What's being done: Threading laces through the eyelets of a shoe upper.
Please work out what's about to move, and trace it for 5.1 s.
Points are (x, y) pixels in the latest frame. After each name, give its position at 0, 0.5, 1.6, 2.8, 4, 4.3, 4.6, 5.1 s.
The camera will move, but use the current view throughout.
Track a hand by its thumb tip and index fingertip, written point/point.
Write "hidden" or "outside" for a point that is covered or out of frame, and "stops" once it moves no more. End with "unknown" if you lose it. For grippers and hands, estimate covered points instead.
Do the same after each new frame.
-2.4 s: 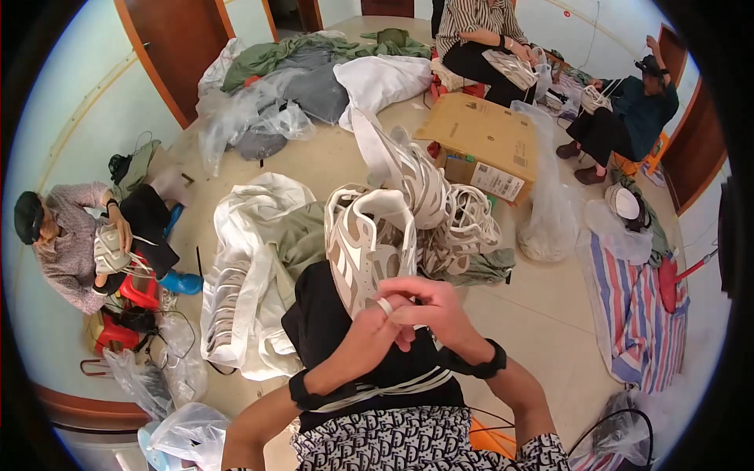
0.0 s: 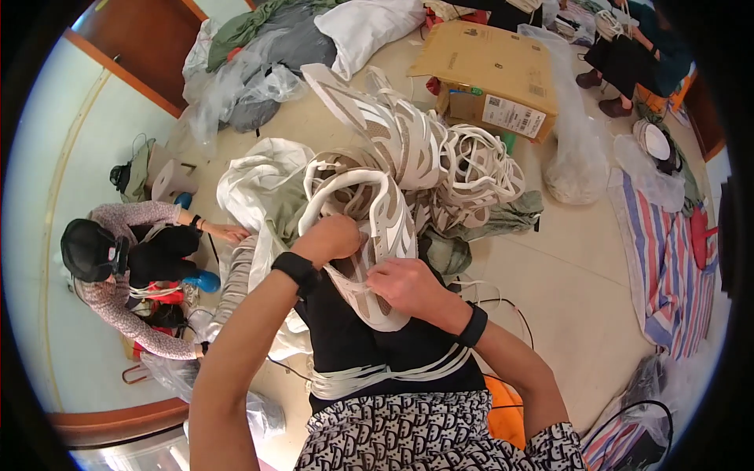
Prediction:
cream shoelace: (351, 283) (356, 285) (373, 290) (376, 289) (376, 287) (373, 287) (368, 286) (398, 276)
left hand: (350, 235)/(339, 235) (367, 225)/(370, 225) (358, 250)/(350, 250) (364, 249)/(357, 247) (369, 250)/(366, 245) (366, 250)/(363, 244) (370, 248)/(370, 248) (374, 244)/(373, 250)
right hand: (378, 288)/(380, 284) (377, 276)/(370, 271) (390, 285)/(399, 287) (387, 283)/(389, 280) (387, 279)/(385, 278) (380, 283)/(377, 275) (373, 281)/(370, 276) (358, 296)/(356, 287)

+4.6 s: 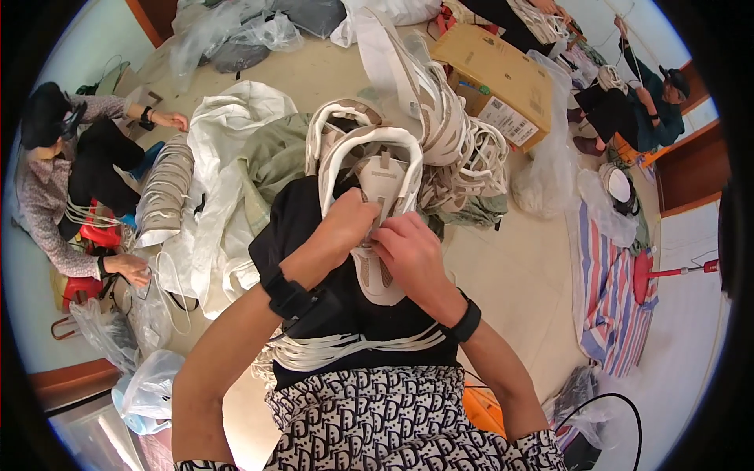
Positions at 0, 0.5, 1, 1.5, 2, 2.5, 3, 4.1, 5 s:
beige and white shoe upper: (377, 212) (380, 208) (382, 211) (380, 209) (384, 204) (373, 207) (378, 206) (429, 223) (429, 292)
cream shoelace: (366, 248) (399, 242) (373, 237) (367, 245) (384, 237) (341, 241) (360, 232) (431, 249) (679, 202)
left hand: (373, 209)/(370, 209) (379, 205)/(373, 211) (367, 209)/(365, 185) (373, 253)/(365, 228) (379, 242)/(379, 235) (51, 269)/(56, 254) (25, 307)/(27, 297) (124, 189)/(125, 183) unknown
right hand: (377, 243)/(376, 236) (354, 257)/(354, 247) (373, 252)/(373, 244) (371, 242)/(373, 237) (394, 239)/(393, 228) (380, 251)/(373, 227) (406, 261)/(415, 230) (616, 217)/(616, 205) unknown

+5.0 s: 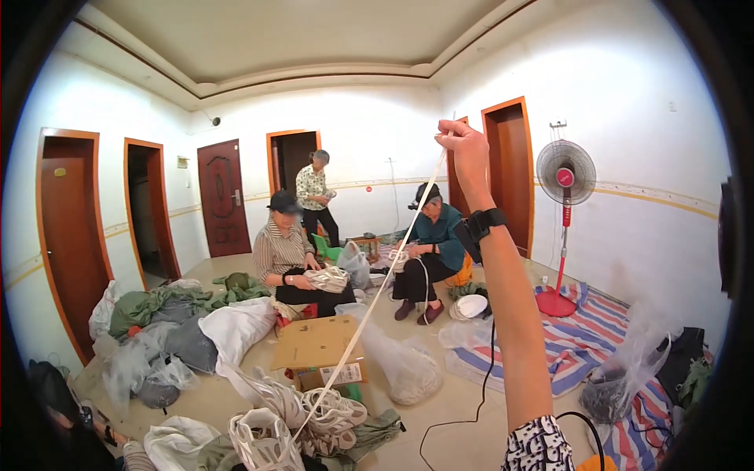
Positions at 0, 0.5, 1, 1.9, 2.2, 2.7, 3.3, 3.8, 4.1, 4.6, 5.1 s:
beige and white shoe upper: (266, 445) (275, 455) (285, 451) (296, 464) (278, 452) (276, 455) stops
cream shoelace: (348, 347) (286, 462) (302, 461) outside (292, 463) outside outside stops
right hand: (438, 138)/(443, 125) (419, 178)/(408, 167) (563, 226)/(558, 216) (565, 256)/(557, 245) (410, 371)/(405, 372) (289, 467)/(289, 465) (284, 467)/(280, 467) (286, 468)/(278, 464) (281, 466)/(275, 463) (279, 468)/(273, 465) (277, 470)/(268, 464)

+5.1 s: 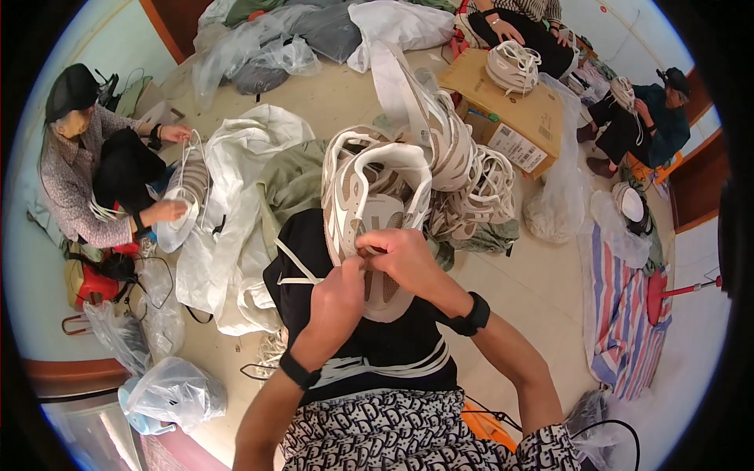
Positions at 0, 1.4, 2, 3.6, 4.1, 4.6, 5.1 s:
cream shoelace: (364, 261) (371, 252) (396, 257) (388, 260) (388, 259) (389, 253) (392, 251)
left hand: (361, 276)/(361, 260) (351, 268)/(343, 258) (373, 269)/(378, 263) (389, 238)/(387, 239) (386, 245)/(389, 247) (385, 246)/(377, 248) (384, 249)/(383, 245)
right hand: (368, 261)/(360, 245) (380, 246)/(370, 233) (407, 262)/(406, 256) (395, 262)/(401, 264) (399, 254)/(409, 239) (405, 249)/(413, 249) (404, 252)/(415, 249)

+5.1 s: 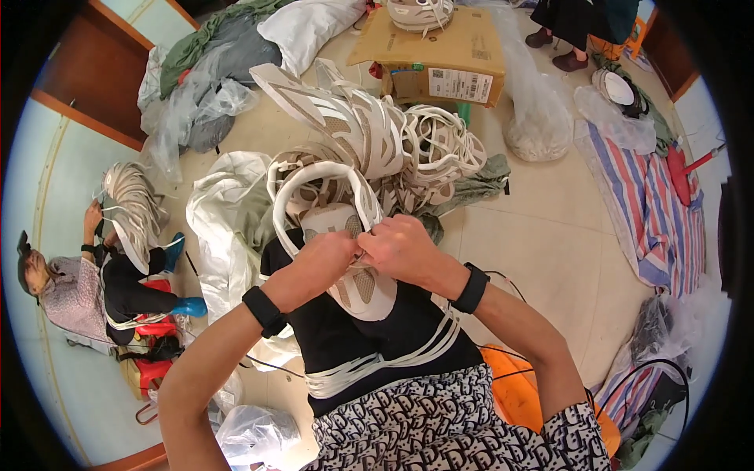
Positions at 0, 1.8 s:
cream shoelace: (357, 258) (329, 266)
left hand: (352, 257)/(351, 253) (340, 289)/(333, 266)
right hand: (366, 255)/(375, 248) (341, 255)/(340, 255)

